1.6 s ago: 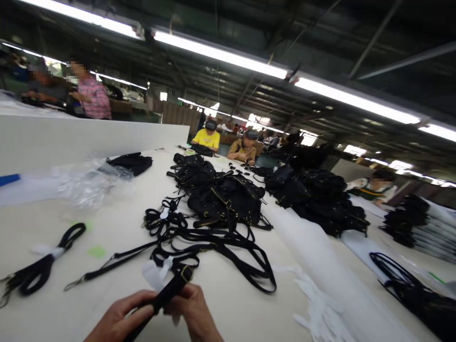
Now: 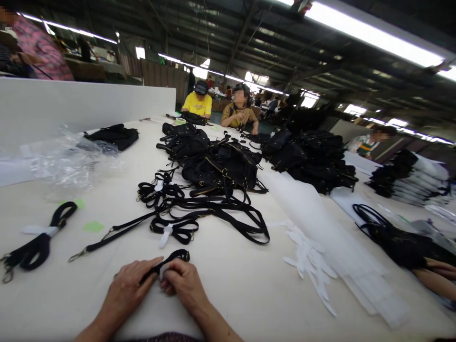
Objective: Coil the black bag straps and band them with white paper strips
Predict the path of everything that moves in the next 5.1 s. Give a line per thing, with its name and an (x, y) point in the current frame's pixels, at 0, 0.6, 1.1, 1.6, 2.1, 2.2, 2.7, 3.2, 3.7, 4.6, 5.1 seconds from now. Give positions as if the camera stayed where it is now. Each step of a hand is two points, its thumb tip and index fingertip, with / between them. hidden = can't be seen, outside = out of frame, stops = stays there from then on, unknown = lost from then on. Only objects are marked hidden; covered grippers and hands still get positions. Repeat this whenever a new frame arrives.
black bag strap with brass buckle: (162, 266) (158, 265) (158, 265) (153, 269) (153, 269) (153, 270) (150, 272) (162, 263) (172, 286) (178, 229) (185, 240)
white paper strip: (165, 273) (158, 266) (158, 266) (156, 271) (157, 264) (158, 265) (153, 269) (163, 264) (166, 293) (179, 230) (184, 240)
coiled black strap with white band: (173, 230) (173, 230) (173, 230) (173, 230) (173, 230) (173, 230) (173, 230) (173, 230) (173, 230) (182, 222) (195, 239)
left hand: (153, 274)/(160, 261) (152, 271)/(154, 254) (151, 272)/(153, 256) (152, 273)/(153, 259) (152, 274)/(155, 261) (153, 274)/(155, 260) (152, 273)/(155, 258) (156, 264)/(163, 250) (150, 295)/(179, 279) (176, 241)/(182, 226) (170, 251)/(185, 233)
right hand: (166, 274)/(160, 272) (163, 266)/(162, 269) (163, 265)/(161, 268) (161, 263)/(159, 269) (163, 264)/(156, 252) (164, 261)/(155, 256) (157, 265)/(154, 264) (174, 277)/(169, 280) (182, 296)/(175, 292) unknown

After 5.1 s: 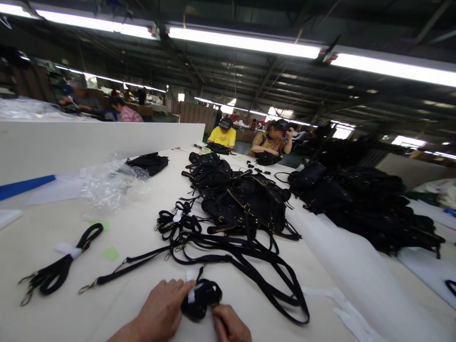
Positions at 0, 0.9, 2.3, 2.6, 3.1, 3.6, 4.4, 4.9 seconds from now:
black bag strap with brass buckle: (192, 295) (173, 291) (139, 288) stops
white paper strip: (191, 295) (176, 286) (146, 282) stops
coiled black strap with white band: (204, 294) (172, 326) (174, 339) outside outside outside outside outside
left hand: (173, 308)/(194, 283) (171, 300)/(181, 276) outside/(165, 335) outside outside outside outside outside
right hand: (217, 314)/(212, 314) (188, 309)/(191, 285) outside outside (184, 341)/outside (193, 317)/(189, 315) (214, 312)/(216, 291) outside

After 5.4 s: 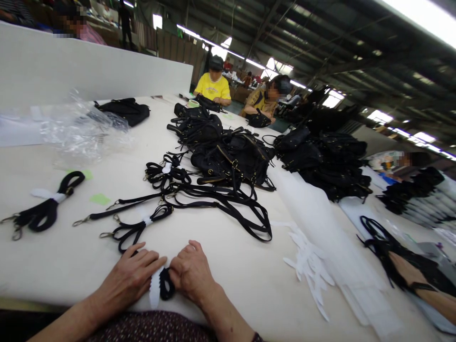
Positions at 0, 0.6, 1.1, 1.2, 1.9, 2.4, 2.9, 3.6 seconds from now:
coiled black strap with white band: (160, 276) (163, 271) (162, 271) (164, 268) (163, 257) (158, 258) (167, 268) (167, 266)
left hand: (149, 270)/(169, 260) (154, 266)/(155, 266) (156, 263)/(159, 266) (158, 263)/(159, 264) (135, 258)/(141, 252) (148, 236)/(160, 231) (158, 255)/(163, 255) (158, 261)/(157, 266)
right hand: (173, 270)/(176, 272) (175, 268)/(174, 271) (169, 265)/(172, 269) (170, 261)/(172, 265) (193, 256)/(186, 254) (164, 263)/(161, 264) (167, 282)/(165, 260) (176, 263)/(174, 259)

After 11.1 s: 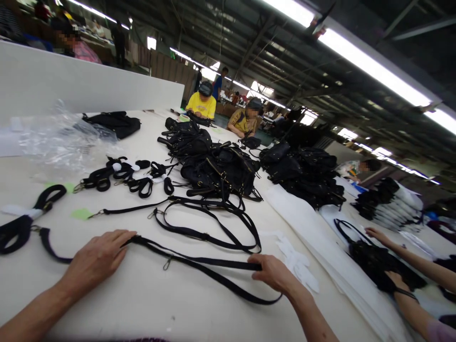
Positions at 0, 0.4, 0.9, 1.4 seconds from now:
long black strap with metal hooks: (192, 261) (181, 259) (178, 258) (183, 253)
right hand: (258, 274)/(250, 266) (189, 267)/(187, 265) (169, 266)/(172, 264) (175, 259)/(177, 257)

